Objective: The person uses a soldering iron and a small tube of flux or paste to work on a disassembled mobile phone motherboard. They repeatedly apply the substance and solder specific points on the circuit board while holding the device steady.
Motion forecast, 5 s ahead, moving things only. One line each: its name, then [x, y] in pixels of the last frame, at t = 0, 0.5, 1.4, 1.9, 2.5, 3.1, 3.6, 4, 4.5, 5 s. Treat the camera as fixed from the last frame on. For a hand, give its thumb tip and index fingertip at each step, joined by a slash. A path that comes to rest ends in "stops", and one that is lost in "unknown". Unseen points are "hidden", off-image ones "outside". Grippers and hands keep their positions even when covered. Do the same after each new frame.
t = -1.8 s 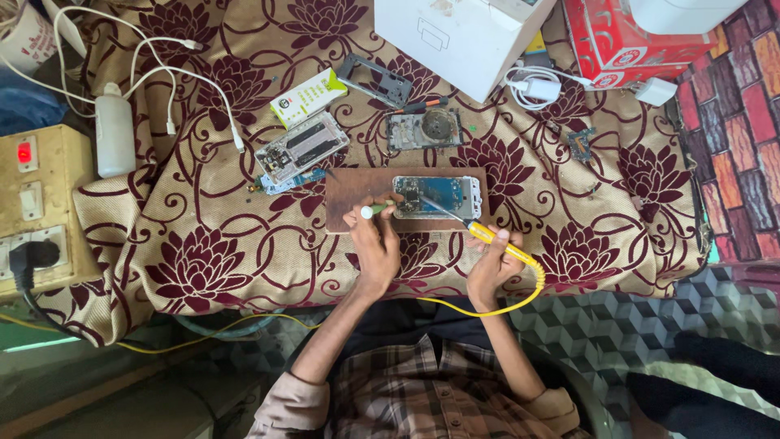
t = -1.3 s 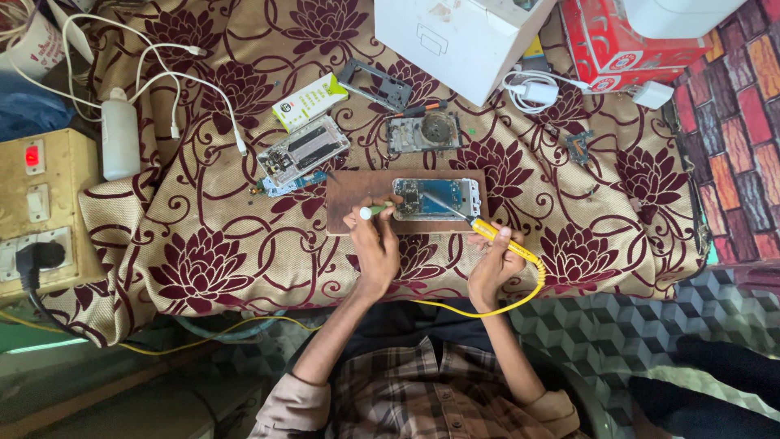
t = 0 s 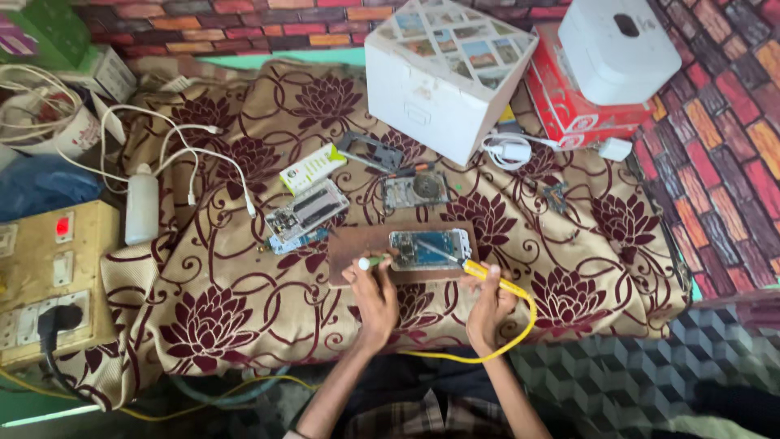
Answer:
slim green tool with white cap: [373, 261] [374, 265] [373, 264] [359, 269] [369, 271] stops

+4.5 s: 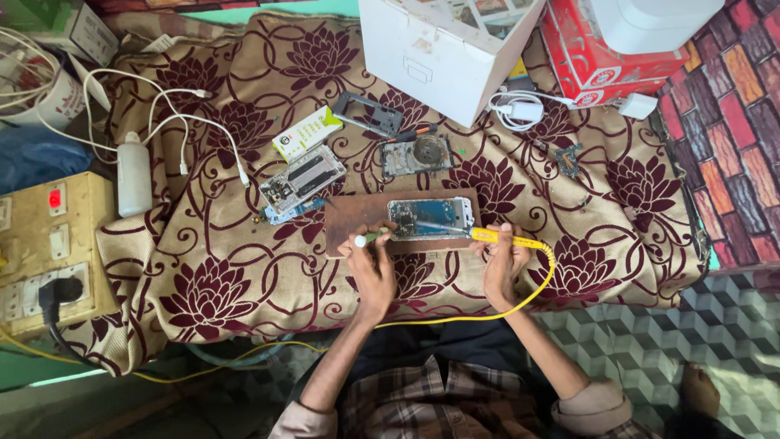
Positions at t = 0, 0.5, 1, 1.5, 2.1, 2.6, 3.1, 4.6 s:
yellow soldering iron: [481, 234] [480, 238] [480, 237] [490, 213] [468, 166] [464, 172] [469, 169] [490, 243]
right hand: [506, 228]/[489, 230] [505, 231]/[489, 235] [505, 231]/[489, 235] [515, 211]/[495, 208] [478, 168]/[478, 169] [471, 172]/[469, 177] [478, 170]/[474, 176] [516, 237]/[494, 237]

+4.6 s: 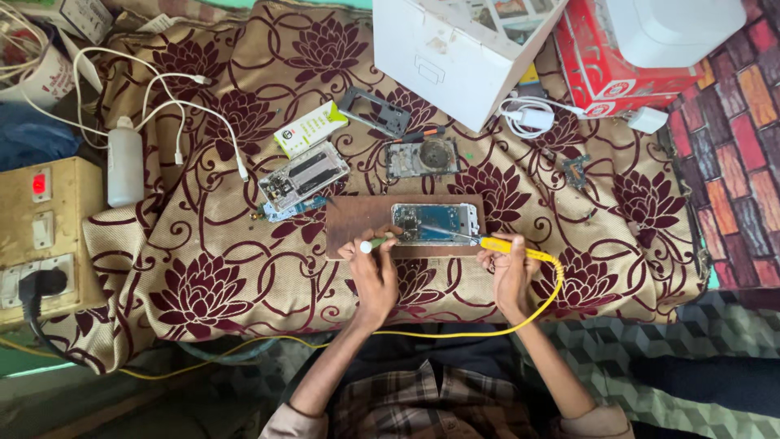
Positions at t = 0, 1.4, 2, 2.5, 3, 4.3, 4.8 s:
yellow soldering iron: [492, 244] [494, 233] [490, 237] [486, 231] [483, 230] [459, 206] [472, 250]
right hand: [518, 239]/[496, 237] [522, 237]/[498, 228] [514, 227]/[493, 231] [507, 227]/[487, 227] [503, 225]/[486, 226] [462, 186]/[470, 206] [481, 245]/[479, 248]

